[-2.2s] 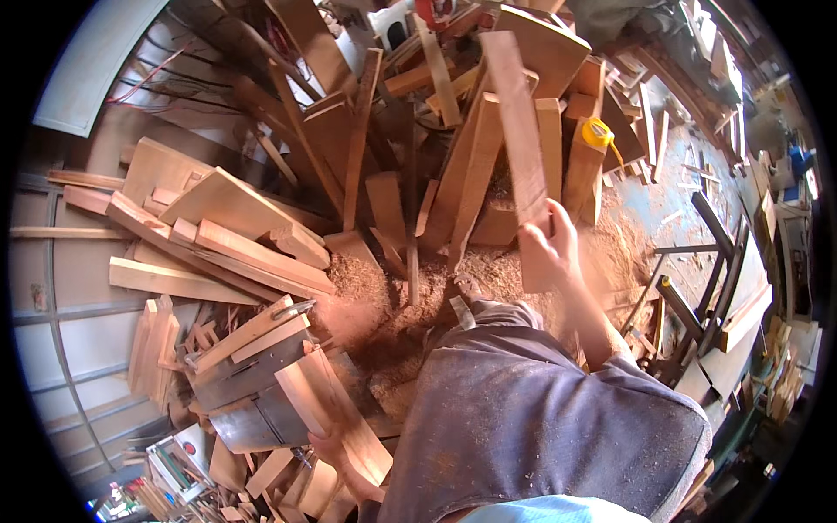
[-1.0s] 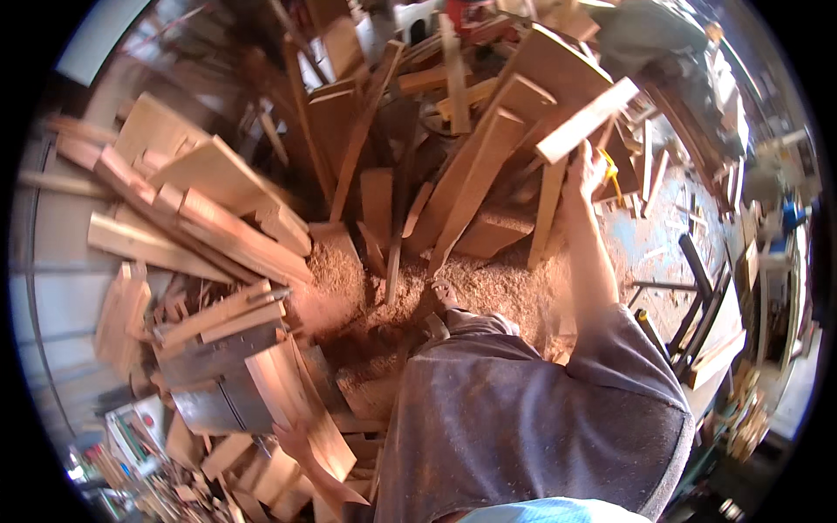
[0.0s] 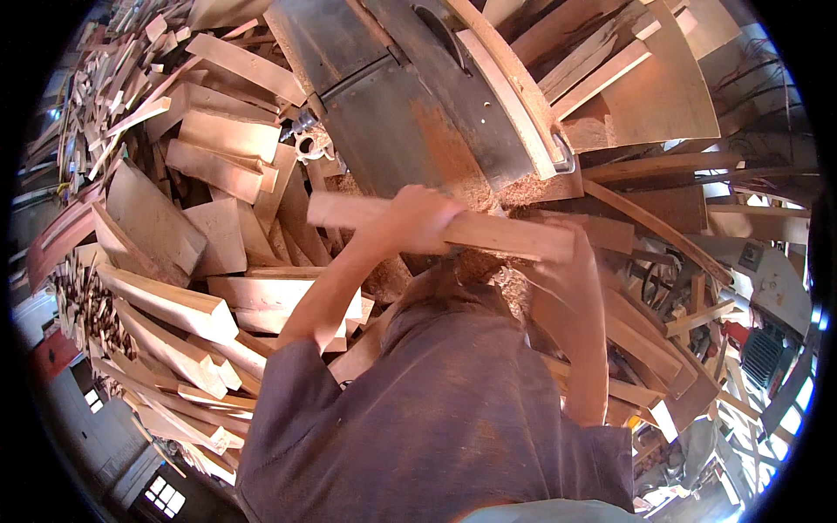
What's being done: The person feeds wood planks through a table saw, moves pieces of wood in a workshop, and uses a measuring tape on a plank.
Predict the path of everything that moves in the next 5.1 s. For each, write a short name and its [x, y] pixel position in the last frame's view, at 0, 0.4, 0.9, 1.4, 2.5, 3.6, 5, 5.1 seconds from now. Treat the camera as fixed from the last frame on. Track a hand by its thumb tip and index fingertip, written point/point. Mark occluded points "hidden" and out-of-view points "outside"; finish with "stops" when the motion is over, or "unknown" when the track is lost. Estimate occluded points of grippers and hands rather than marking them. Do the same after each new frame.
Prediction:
wide cracked wooden plank: [438, 226] [474, 203] [485, 204] [497, 187] [474, 148] [469, 126] [461, 101] [454, 102]
left hand: [443, 243]/[453, 216] [508, 196]/[522, 173] [477, 190]/[440, 190] [486, 169]/[442, 174] [459, 124]/[415, 132] [508, 194]/[497, 162] [515, 184]/[503, 143] [508, 182]/[498, 140]
right hand: [529, 262]/[548, 223] [538, 276]/[541, 259] [545, 268]/[536, 260] [555, 238]/[548, 233] [534, 190]/[528, 191] [528, 170]/[516, 167] [520, 136]/[500, 142] [519, 134]/[498, 141]

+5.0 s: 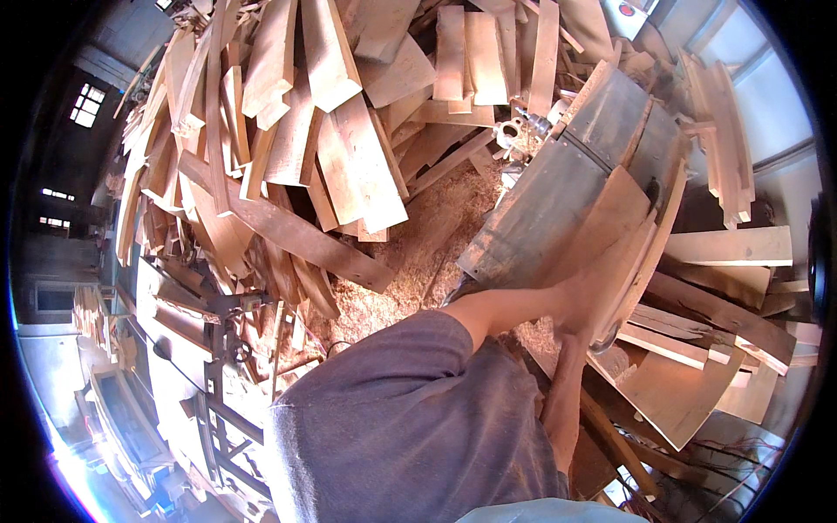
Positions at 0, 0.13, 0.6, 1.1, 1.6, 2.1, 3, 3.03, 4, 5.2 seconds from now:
wide cracked wooden plank: [607, 248] [604, 244] [607, 243] [612, 240] [615, 239] [615, 232] [617, 220] [610, 203] [617, 216] [623, 206]
left hand: [562, 320]/[591, 295] [561, 314]/[591, 290] [563, 315]/[594, 287] [566, 308]/[595, 282] [589, 296]/[597, 284] [589, 294]/[602, 280] [582, 296]/[606, 274] [580, 289]/[603, 265] [578, 276]/[601, 256] [586, 262]/[607, 242]
right hand: [598, 307]/[584, 294] [599, 305]/[585, 293] [602, 302]/[586, 289] [600, 299]/[580, 291] [596, 316]/[585, 324] [597, 313]/[587, 317] [598, 307]/[589, 312] [596, 300]/[587, 305] [602, 291]/[590, 297] [609, 278]/[598, 285]

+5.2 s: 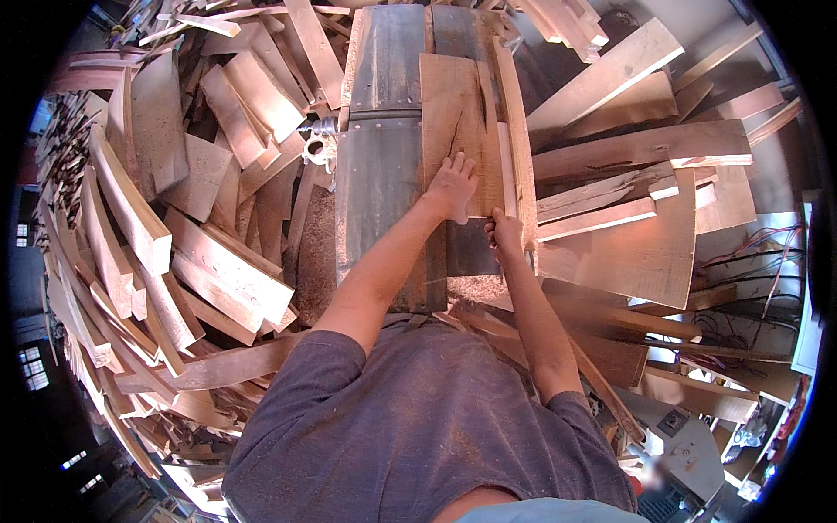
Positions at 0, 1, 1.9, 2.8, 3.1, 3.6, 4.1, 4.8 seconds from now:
wide cracked wooden plank: [458, 133] [455, 123] [456, 120] [455, 106] [455, 104] [455, 99] [453, 95] [453, 91]
left hand: [459, 214]/[466, 179] [458, 205]/[468, 167] [458, 202]/[469, 160] [457, 186]/[467, 146] [456, 182]/[468, 141] [457, 175]/[466, 139] [456, 168]/[465, 133] [456, 161]/[465, 124]
right hand: [494, 207]/[489, 222] [492, 200]/[485, 213] [507, 208]/[506, 197] [506, 189]/[505, 180] [505, 185]/[505, 177] [505, 179]/[505, 171] [508, 180]/[504, 164] [502, 164]/[503, 156]

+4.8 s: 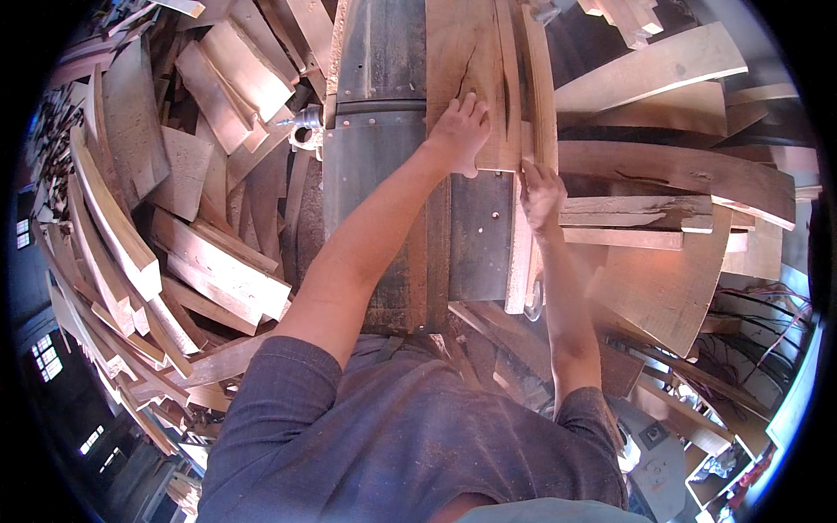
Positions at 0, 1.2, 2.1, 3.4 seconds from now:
wide cracked wooden plank: [468, 76] [457, 12] outside [365, 131]
narrow sawn wood strip: hidden [511, 33] [611, 18] [594, 393]
left hand: [467, 163]/[480, 119] [461, 85]/[473, 46] [489, 14]/outside [310, 227]/[345, 174]
right hand: [522, 171]/[524, 163] [535, 91]/[533, 85] outside/[632, 5] [611, 411]/[605, 413]

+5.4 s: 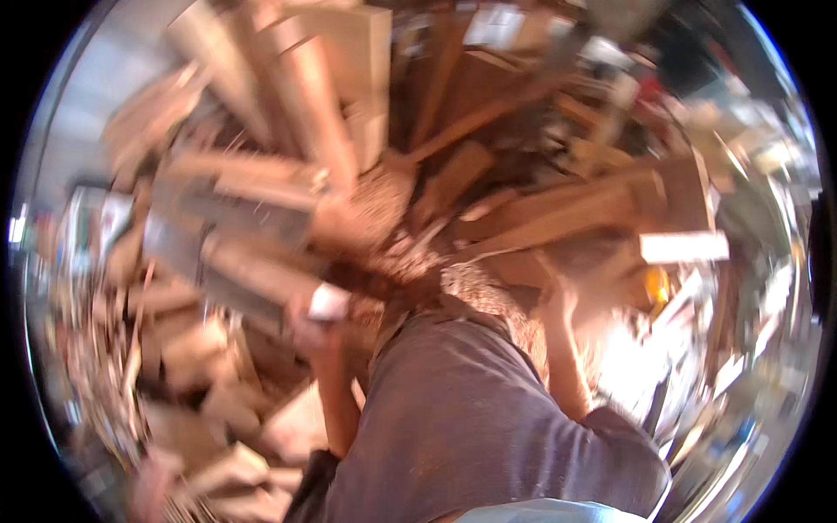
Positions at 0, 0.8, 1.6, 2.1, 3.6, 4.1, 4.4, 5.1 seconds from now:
wide cracked wooden plank: [272, 277] [315, 244] [314, 221] [297, 214] [284, 208] [281, 205] [276, 209] [270, 207]
left hand: [290, 303]/[302, 291] [313, 256]/[302, 271] [296, 214]/[284, 239] [280, 211]/[269, 235] [265, 203]/[257, 227] [266, 201]/[257, 222] [258, 205]/[250, 229] [279, 208]/[258, 220]
right hand: [564, 275]/[560, 272] [389, 261]/[390, 259] [376, 225]/[381, 230] [355, 218]/[360, 226] [342, 210]/[348, 216] [343, 205]/[347, 210] [331, 210]/[336, 215] [319, 206]/[323, 213]

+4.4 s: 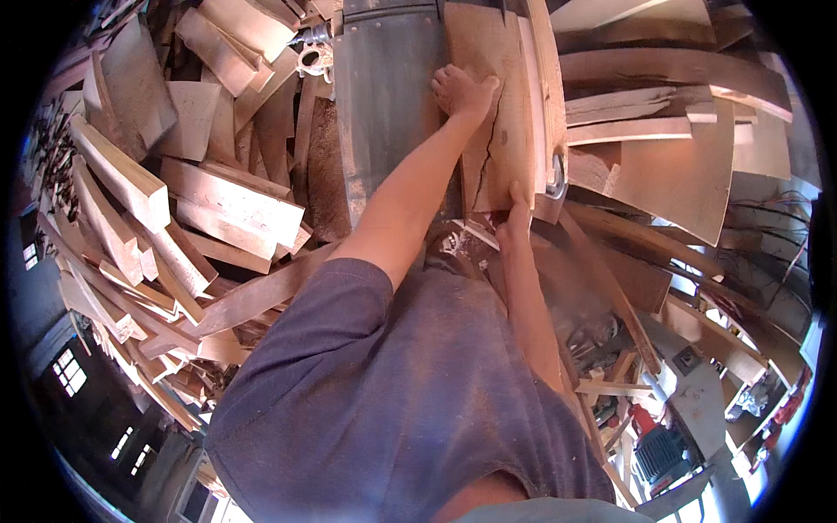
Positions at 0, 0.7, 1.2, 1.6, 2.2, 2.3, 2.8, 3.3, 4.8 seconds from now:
wide cracked wooden plank: [492, 105] [495, 100] [490, 85] [489, 79] [493, 73] [492, 72] [493, 65] [491, 55] [487, 34]
left hand: [492, 81]/[451, 71] [502, 122]/[473, 88] [491, 169]/[500, 142] [489, 159]/[498, 133] [486, 156]/[501, 122] [484, 157]/[500, 119] [485, 152]/[500, 112] [484, 142]/[498, 104] [481, 115]/[493, 82]
right hand: [512, 181]/[503, 181] [516, 170]/[503, 167] [517, 154]/[499, 153] [516, 146]/[494, 151] [530, 174]/[541, 156] [536, 170]/[542, 150] [535, 163]/[536, 143] [536, 151]/[535, 131] [535, 126]/[532, 105]

